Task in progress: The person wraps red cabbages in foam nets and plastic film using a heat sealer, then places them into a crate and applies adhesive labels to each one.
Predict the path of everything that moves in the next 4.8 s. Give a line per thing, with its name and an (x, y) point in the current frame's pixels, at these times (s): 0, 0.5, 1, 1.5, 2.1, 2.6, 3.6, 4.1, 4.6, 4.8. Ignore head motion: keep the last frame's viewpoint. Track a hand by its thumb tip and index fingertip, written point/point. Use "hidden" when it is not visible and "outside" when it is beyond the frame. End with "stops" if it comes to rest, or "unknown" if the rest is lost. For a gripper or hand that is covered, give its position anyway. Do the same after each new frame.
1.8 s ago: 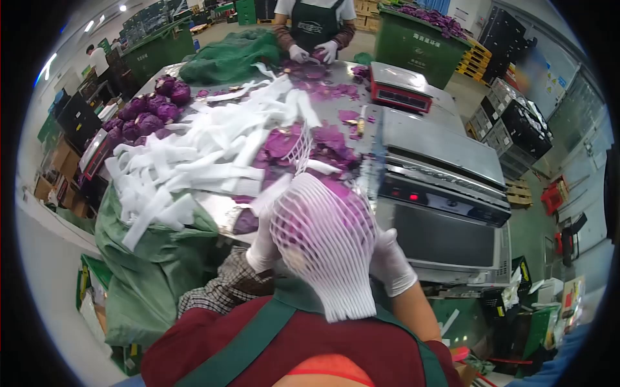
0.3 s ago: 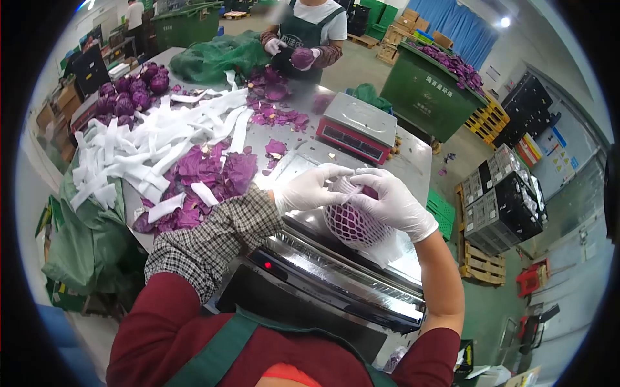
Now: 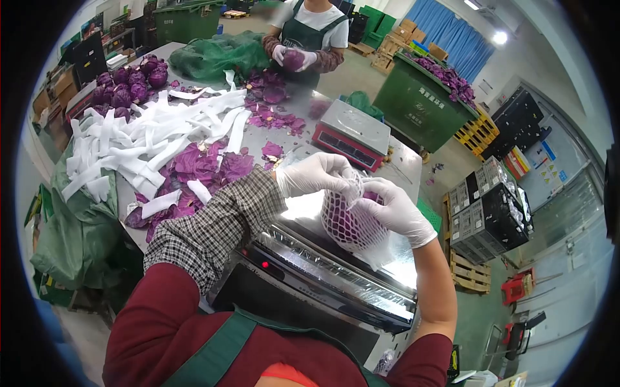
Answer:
red cabbage: (355, 217) (348, 211) (350, 209) (341, 209) (341, 209) (341, 209) (276, 338) (282, 337) (257, 343) (245, 343)
white foam net: (356, 219) (356, 214) (358, 216) (354, 213) (349, 203) (349, 203) (274, 340) (278, 339) (253, 344) (244, 346)
clear plastic film sheet: (337, 267) (337, 267) (337, 267) (337, 267) (327, 268) (358, 185) (298, 325) (290, 335) (248, 340) (246, 343)
left hand: (350, 188)/(350, 182) (358, 171)/(349, 172) (352, 182)/(351, 189) (335, 169)/(334, 173) (272, 232)/(255, 226) (247, 127)/(265, 127) (268, 293)/(256, 341) (218, 314)/(219, 323) (212, 312)/(208, 321) (230, 336)/(240, 332)
right hand: (364, 200)/(364, 195) (380, 174)/(377, 181) (374, 179)/(369, 177) (377, 172)/(372, 180) (394, 298)/(401, 304) (482, 224)/(471, 210) (312, 381)/(309, 361) (350, 384)/(339, 383) (282, 369)/(279, 367) (264, 350)/(259, 343)

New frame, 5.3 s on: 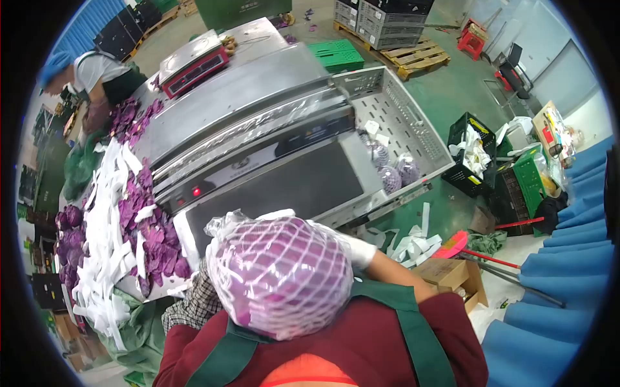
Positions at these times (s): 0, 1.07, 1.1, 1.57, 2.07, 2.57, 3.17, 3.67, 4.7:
red cabbage: (283, 276) (391, 140) (392, 140) (393, 139) hidden hidden hidden hidden hidden
white foam net: (281, 276) (391, 140) (392, 139) (393, 139) hidden hidden hidden hidden hidden
clear plastic film sheet: (276, 269) (391, 140) (392, 139) (393, 139) hidden hidden hidden hidden hidden
white foam net: hidden hidden hidden hidden hidden (79, 310) (84, 271) (77, 286) (81, 266)
left hand: (218, 196)/(256, 179) (289, 157)/(298, 164) (288, 158)/(297, 165) (199, 267)/(205, 269) unknown
right hand: (305, 239)/(296, 236) (404, 133)/(396, 136) (405, 135)/(396, 137) (404, 118)/(401, 123) unknown

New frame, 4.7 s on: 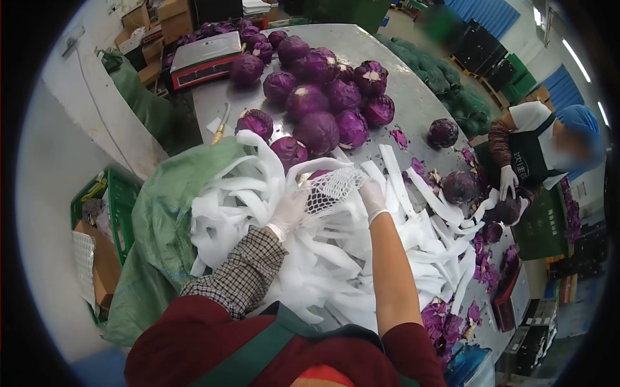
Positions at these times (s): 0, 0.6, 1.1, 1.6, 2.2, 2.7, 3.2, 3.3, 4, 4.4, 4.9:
red cabbage: (321, 186) (396, 263) (419, 363) outside outside outside outside outside outside outside outside
white foam net: (331, 192) (399, 287) (423, 375) outside outside outside outside outside outside outside outside
left hand: (306, 187)/(310, 190) (374, 216)/(393, 218) (413, 380)/(439, 365) outside outside outside outside outside outside outside outside
right hand: (357, 179)/(354, 184) (445, 293)/(436, 279) (460, 368)/(456, 358) outside outside outside unknown

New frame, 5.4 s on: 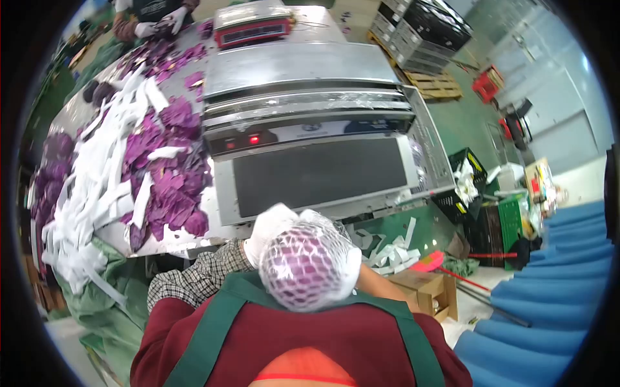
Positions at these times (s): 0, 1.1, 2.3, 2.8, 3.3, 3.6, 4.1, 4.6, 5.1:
red cabbage: (302, 265) (404, 126) hidden hidden hidden hidden hidden hidden hidden
white foam net: (308, 264) (405, 126) hidden hidden hidden hidden hidden hidden hidden
clear plastic film sheet: (308, 263) (407, 124) hidden hidden hidden hidden hidden hidden hidden
white foam net: hidden hidden hidden (62, 236) (99, 194) (86, 203) (36, 190) (32, 201) (55, 195)
left hand: (295, 229)/(298, 221) (326, 144)/(326, 148) unknown
right hand: (313, 230)/(302, 224) (406, 116)/(409, 114) unknown

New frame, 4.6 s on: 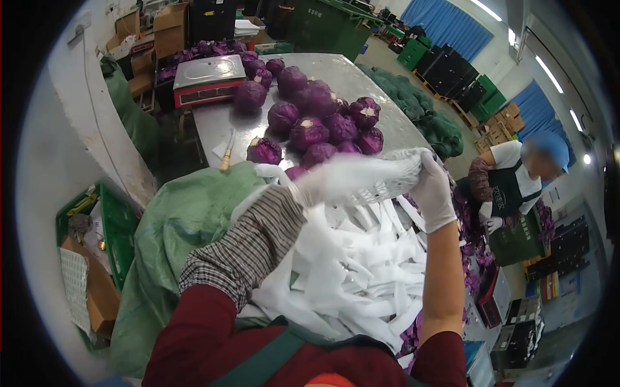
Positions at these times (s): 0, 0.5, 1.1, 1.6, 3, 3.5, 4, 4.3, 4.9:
red cabbage: (320, 157) (324, 161) (416, 213) outside outside outside outside outside outside
white foam net: (363, 177) (328, 157) (442, 258) outside outside hidden hidden outside outside
left hand: (350, 180)/(355, 179) (316, 136)/(302, 152) (385, 174)/(401, 193) (436, 370)/(433, 362) outside outside outside outside/(505, 378) outside
right hand: (420, 152)/(408, 153) (343, 167)/(339, 172) (454, 264)/(440, 253) outside/(456, 385) outside outside outside outside outside

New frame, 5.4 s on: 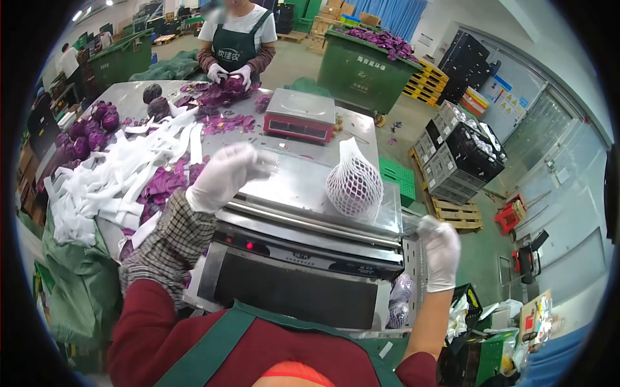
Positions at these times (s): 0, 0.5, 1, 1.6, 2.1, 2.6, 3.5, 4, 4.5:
red cabbage: (354, 188) (348, 171) (296, 297) (276, 323) (279, 340) (347, 368) (412, 237) (401, 239) hidden
white foam net: (354, 183) (348, 171) (296, 298) (274, 327) (279, 340) (344, 368) (413, 237) (401, 239) hidden
clear plastic film sheet: (339, 198) (348, 177) (310, 278) (274, 323) (280, 337) (340, 362) (412, 237) (401, 239) hidden
left hand: (261, 156)/(270, 165) (344, 163)/(336, 145) (272, 268)/(279, 293) (207, 281)/(207, 296) (266, 329)/(272, 325) (351, 321)/(372, 343) (267, 331)/(269, 332) (220, 340)/(220, 344) (132, 242)/(130, 234)
right hand: (439, 224)/(431, 225) (367, 178)/(366, 166) (327, 311)/(322, 308) (366, 315)/(359, 325) (289, 340)/(286, 332) (369, 362)/(368, 345) (420, 230)/(416, 232) (413, 237)/(411, 241) (449, 261)/(442, 262)

